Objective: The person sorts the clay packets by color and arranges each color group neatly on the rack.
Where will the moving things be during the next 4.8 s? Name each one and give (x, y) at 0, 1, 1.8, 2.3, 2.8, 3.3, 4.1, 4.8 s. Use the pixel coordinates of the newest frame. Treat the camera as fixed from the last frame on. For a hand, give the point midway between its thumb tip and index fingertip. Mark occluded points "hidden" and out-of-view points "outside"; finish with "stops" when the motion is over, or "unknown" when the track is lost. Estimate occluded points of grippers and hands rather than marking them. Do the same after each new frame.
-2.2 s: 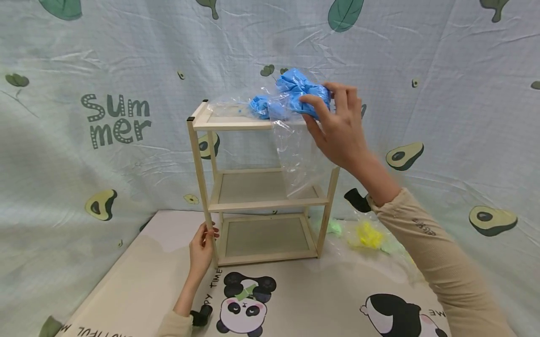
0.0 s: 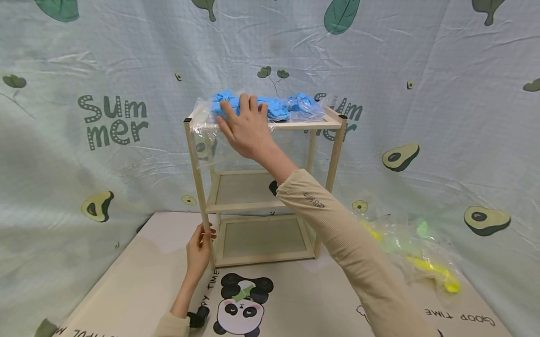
right hand: (217, 113) (238, 143) (291, 190) (318, 207) (337, 218) (330, 225) (322, 225) (321, 232)

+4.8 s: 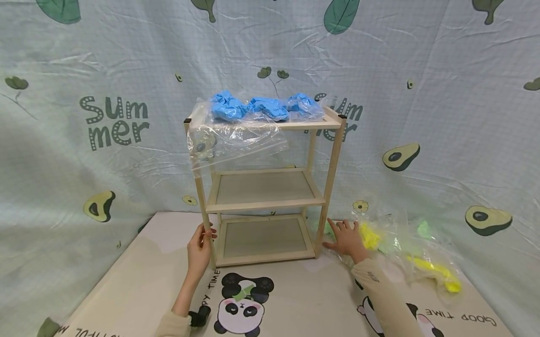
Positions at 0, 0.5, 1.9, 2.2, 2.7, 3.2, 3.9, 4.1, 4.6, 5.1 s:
green clay packet: (330, 229) (330, 234) (329, 243) (330, 247) (331, 245) (336, 228) (350, 211) (354, 212) (363, 217) (357, 218)
right hand: (322, 232) (327, 238) (328, 251) (330, 252) (333, 245) (335, 229) (346, 215) (351, 218) (362, 220) (358, 223)

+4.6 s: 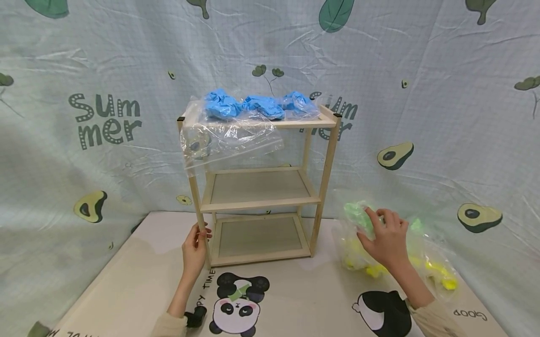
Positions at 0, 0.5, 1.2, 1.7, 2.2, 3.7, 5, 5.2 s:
green clay packet: (358, 215) (352, 217) (310, 208) (294, 190) (292, 185) (290, 180) stops
right hand: (357, 219) (353, 222) (309, 213) (293, 191) (288, 184) (284, 195) (299, 207) (310, 216)

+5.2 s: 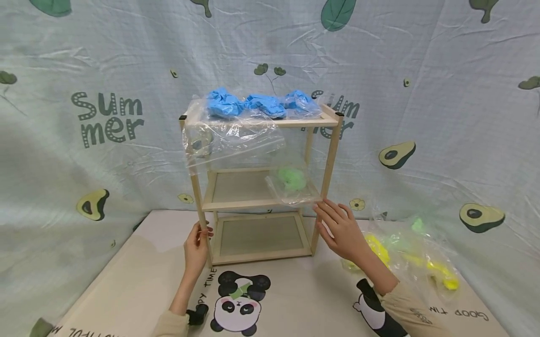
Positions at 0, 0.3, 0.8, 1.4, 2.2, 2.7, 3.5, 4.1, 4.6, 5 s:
yellow clay packet: (379, 250) (379, 250) (379, 250) (379, 250) (379, 250) (379, 250) (375, 266) (371, 281) (367, 285) (361, 288)
right hand: (312, 215) (332, 226) (360, 236) (365, 249) (404, 235) (389, 243) (366, 263) (359, 282) (359, 285) (350, 286)

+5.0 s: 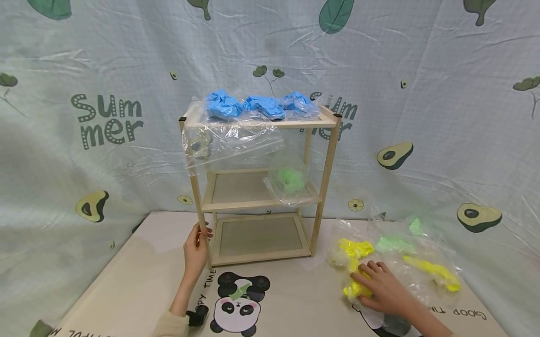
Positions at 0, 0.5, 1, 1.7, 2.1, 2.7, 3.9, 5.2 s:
yellow clay packet: (357, 284) (333, 277) (303, 265) (274, 231) (280, 220) (285, 223) stops
right hand: (349, 286) (327, 281) (297, 270) (266, 236) (271, 222) (278, 224) (278, 246) (292, 253)

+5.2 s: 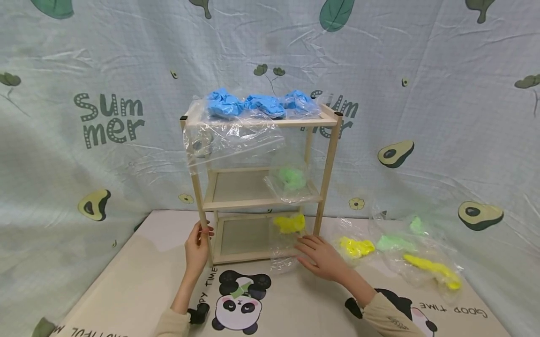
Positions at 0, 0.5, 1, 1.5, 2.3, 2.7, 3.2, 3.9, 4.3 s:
yellow clay packet: (356, 247) (356, 247) (356, 247) (356, 247) (345, 250) (344, 252) (343, 255) (349, 250) (348, 247)
right hand: (292, 251) (330, 243) (342, 236) (336, 240) (334, 249) (335, 252) (335, 253) (342, 248) (338, 244)

